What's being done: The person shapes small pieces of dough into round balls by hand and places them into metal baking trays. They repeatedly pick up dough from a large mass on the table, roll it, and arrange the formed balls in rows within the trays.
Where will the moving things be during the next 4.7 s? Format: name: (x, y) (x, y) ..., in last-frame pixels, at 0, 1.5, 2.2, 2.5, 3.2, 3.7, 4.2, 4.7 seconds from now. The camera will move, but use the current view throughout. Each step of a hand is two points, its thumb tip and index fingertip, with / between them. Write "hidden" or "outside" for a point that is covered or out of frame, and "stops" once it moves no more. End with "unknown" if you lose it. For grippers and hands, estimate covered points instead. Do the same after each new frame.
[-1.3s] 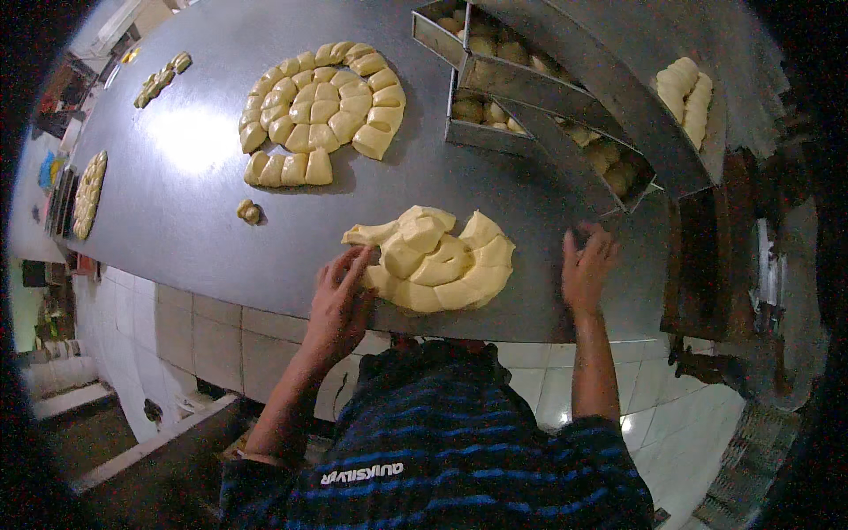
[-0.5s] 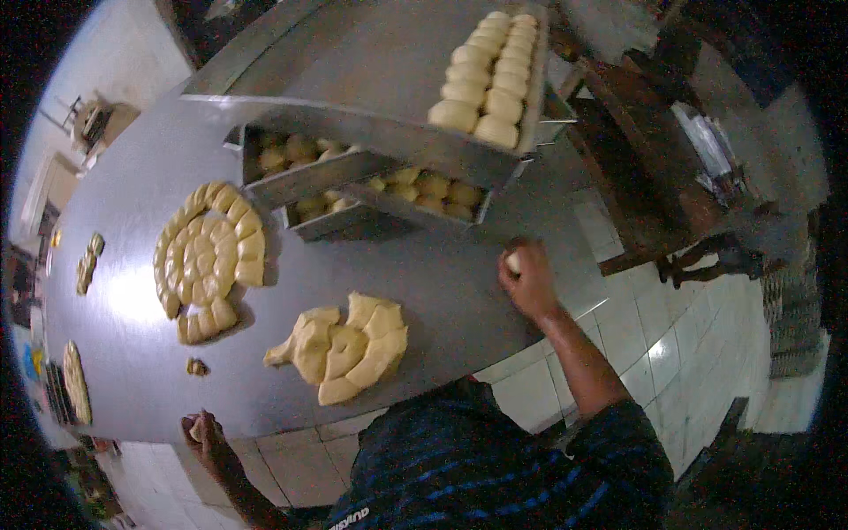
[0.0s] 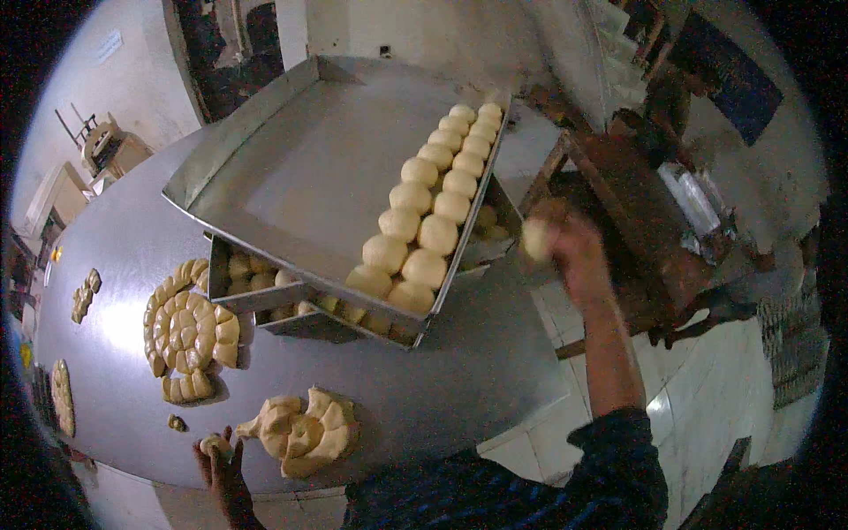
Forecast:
dough ball: (216, 449) (491, 322) (481, 318) (530, 280) hidden hidden hidden hidden
dough ball: hidden hidden (245, 477) (253, 471) (377, 462) (462, 388) (508, 315) (475, 337)
dough ball: hidden hidden hidden hidden hidden hidden (334, 525) (264, 519)
left hand: (211, 449)/(206, 436) (326, 474)/(308, 441) (259, 472)/(248, 474) (264, 481)/(245, 464) (346, 491)/(366, 470) (344, 470)/(320, 444) (328, 528)/(319, 511) (263, 509)/(254, 512)
right hand: (548, 231)/(536, 216) (463, 340)/(474, 330) (467, 323)/(471, 307) (546, 270)/(536, 254) (377, 469)/(353, 451) (433, 408)/(435, 387) (486, 326)/(490, 310) (454, 348)/(457, 332)

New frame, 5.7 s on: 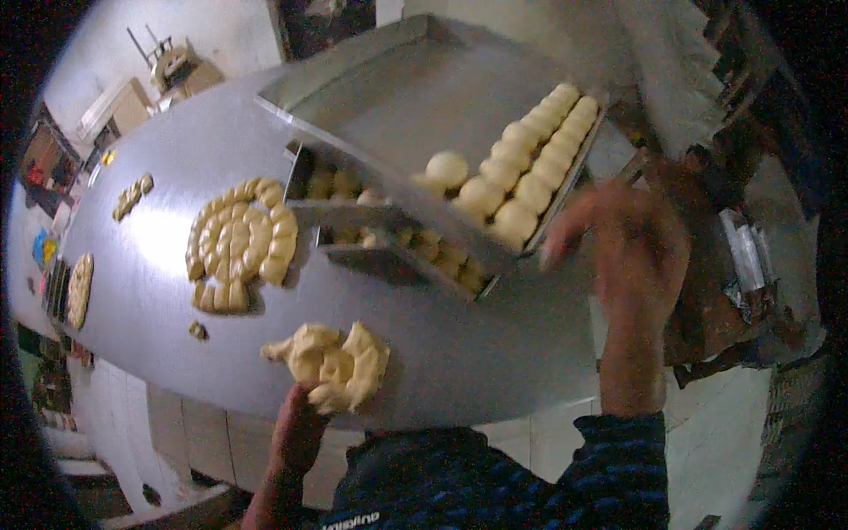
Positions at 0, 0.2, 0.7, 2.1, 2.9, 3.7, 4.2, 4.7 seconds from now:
dough ball: (315, 396) (434, 416) (508, 363) (516, 104) (477, 149) stops
dough ball: hidden hidden hidden (282, 309) (517, 310) (547, 321) (636, 172) (496, 133)
dough ball: hidden hidden hidden hidden (255, 354) (267, 359) (283, 371) (323, 384)
left hand: (329, 398)/(329, 386) (394, 432)/(408, 418) (363, 343)/(375, 327) (260, 325)/(243, 287) (282, 356)/(259, 353) (309, 353)/(291, 357) (306, 371)/(294, 367) (338, 394)/(338, 366)
right hand: (569, 242)/(553, 186) (426, 415)/(406, 402) (486, 359)/(495, 337) (552, 88)/(554, 81) (501, 309)/(514, 297) (529, 324)/(540, 309) (663, 172)/(661, 147) (392, 367)/(367, 335)

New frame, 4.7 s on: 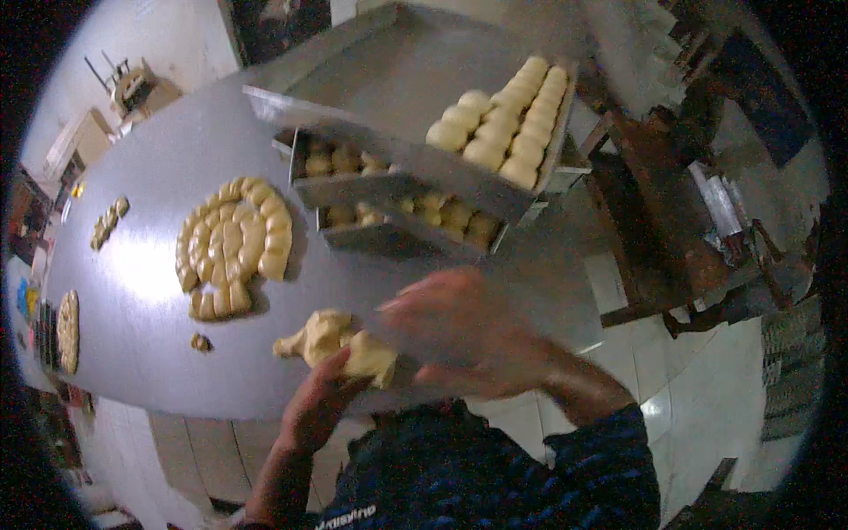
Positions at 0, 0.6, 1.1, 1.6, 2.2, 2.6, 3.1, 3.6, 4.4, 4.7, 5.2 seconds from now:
dough ball: (339, 376) (506, 324) (541, 251) (551, 283) (483, 87) stops
dough ball: hidden (361, 362) (435, 394) (345, 330) (313, 367) (513, 325) (535, 281) (505, 283) (570, 266) (588, 15) (496, 78)
dough ball: hidden hidden hidden hidden hidden hidden (336, 338) (243, 251) (264, 303) (325, 301) (445, 331)
left hand: (361, 379)/(356, 351) (391, 374)/(401, 354) (508, 387)/(492, 368) (388, 335)/(373, 307) (324, 366)/(314, 340) (301, 351)/(302, 338) (342, 352)/(341, 322) (223, 236)/(209, 228) (272, 307)/(259, 281) (319, 305)/(292, 275) (426, 336)/(425, 316)
right hand: (427, 325)/(398, 298) (501, 315)/(509, 307) (526, 251)/(533, 242) (552, 278)/(552, 266) (540, 49)/(525, 43) (506, 330)/(503, 317) (521, 271)/(530, 257) (491, 278)/(498, 266) (576, 262)/(579, 242) (602, 11)/(602, 3) (463, 337)/(439, 290)

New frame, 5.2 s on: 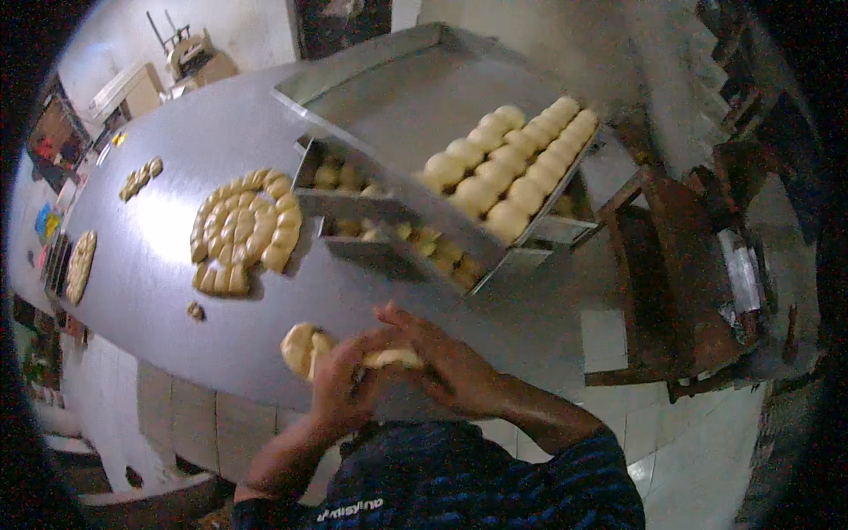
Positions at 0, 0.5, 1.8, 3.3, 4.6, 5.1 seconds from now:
dough ball: (394, 358) (459, 335) (631, 115) hidden hidden hidden
dough ball: hidden (224, 364) (294, 353) (513, 342) (518, 106) (518, 106)
dough ball: hidden hidden hidden hidden (547, 115) (524, 108)
left hand: (377, 358)/(379, 340) (237, 357)/(228, 354) (314, 340)/(300, 340) (257, 335)/(251, 325) (258, 346)/(243, 331) (249, 350)/(235, 341)
right hand: (408, 367)/(393, 319) (452, 343)/(460, 327) (650, 112)/(642, 96) (493, 331)/(506, 318) (538, 87)/(540, 81) (523, 101)/(520, 95)

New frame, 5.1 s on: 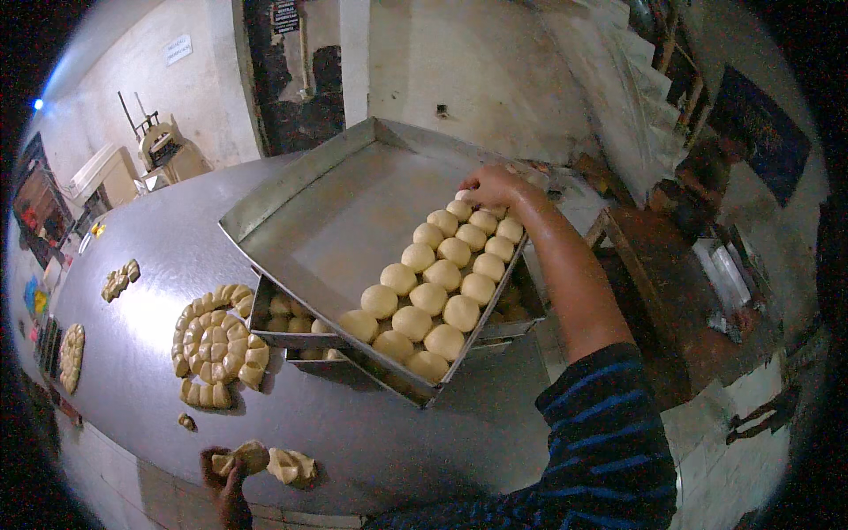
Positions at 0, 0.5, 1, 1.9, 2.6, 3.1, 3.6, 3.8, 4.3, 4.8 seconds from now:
large scored dough mass: (292, 466) (292, 466) (292, 466) (292, 466) (292, 466) (291, 464) (301, 482) (291, 486) (331, 468) (211, 449)
dough ball: (468, 196) (458, 151) (383, 484) (339, 474) (449, 427) (501, 414) (550, 313) (512, 124) hidden hidden
small dough scrap: (187, 421) (187, 421) (182, 423) (321, 482) (298, 412) (294, 417) stops
left hand: (238, 462)/(226, 454) (216, 466)/(211, 455) (194, 419)/(184, 413) (324, 489)/(330, 476) (308, 416)/(299, 388) (278, 458)/(269, 446) (303, 491)/(295, 470) (294, 488)/(283, 470) (321, 489)/(310, 470) (213, 454)/(212, 438)
right hand: (465, 190)/(463, 182) (472, 152)/(460, 145) (370, 479)/(362, 474) (348, 484)/(328, 468) (432, 443)/(437, 419) (476, 419)/(479, 412) (561, 326)/(549, 282) (529, 115)/(522, 96) (377, 456)/(353, 420) (462, 417)/(471, 397)

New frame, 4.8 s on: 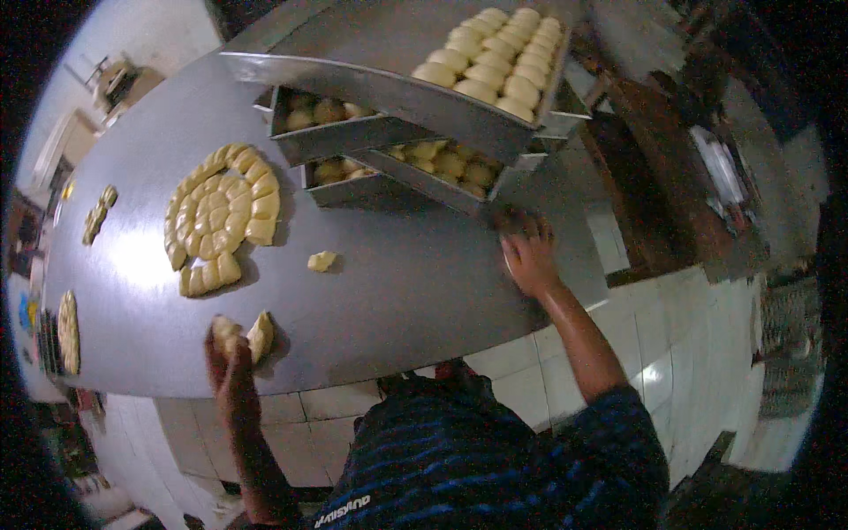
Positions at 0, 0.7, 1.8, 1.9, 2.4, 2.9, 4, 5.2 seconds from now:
large scored dough mass: (228, 335) (300, 293) (308, 355) (328, 348) (524, 264) (505, 216) (514, 8) (514, 8)
dough ball: (519, 232) (544, 207) (501, 11) stops
short dough strip: (260, 337) (260, 337) (260, 337) (260, 337) (260, 337) (267, 334) (310, 331) (250, 359)
left hand: (231, 341)/(227, 323) (297, 304)/(289, 286) (324, 341)/(310, 344) (336, 346)/(321, 338) (226, 362)/(218, 353) (279, 348)/(265, 337) (302, 339)/(286, 325) (255, 351)/(252, 351)
right hand: (502, 244)/(509, 222) (537, 212)/(546, 202) outside outside (507, 269)/(505, 247) (496, 226)/(502, 220) outside (497, 241)/(502, 221)

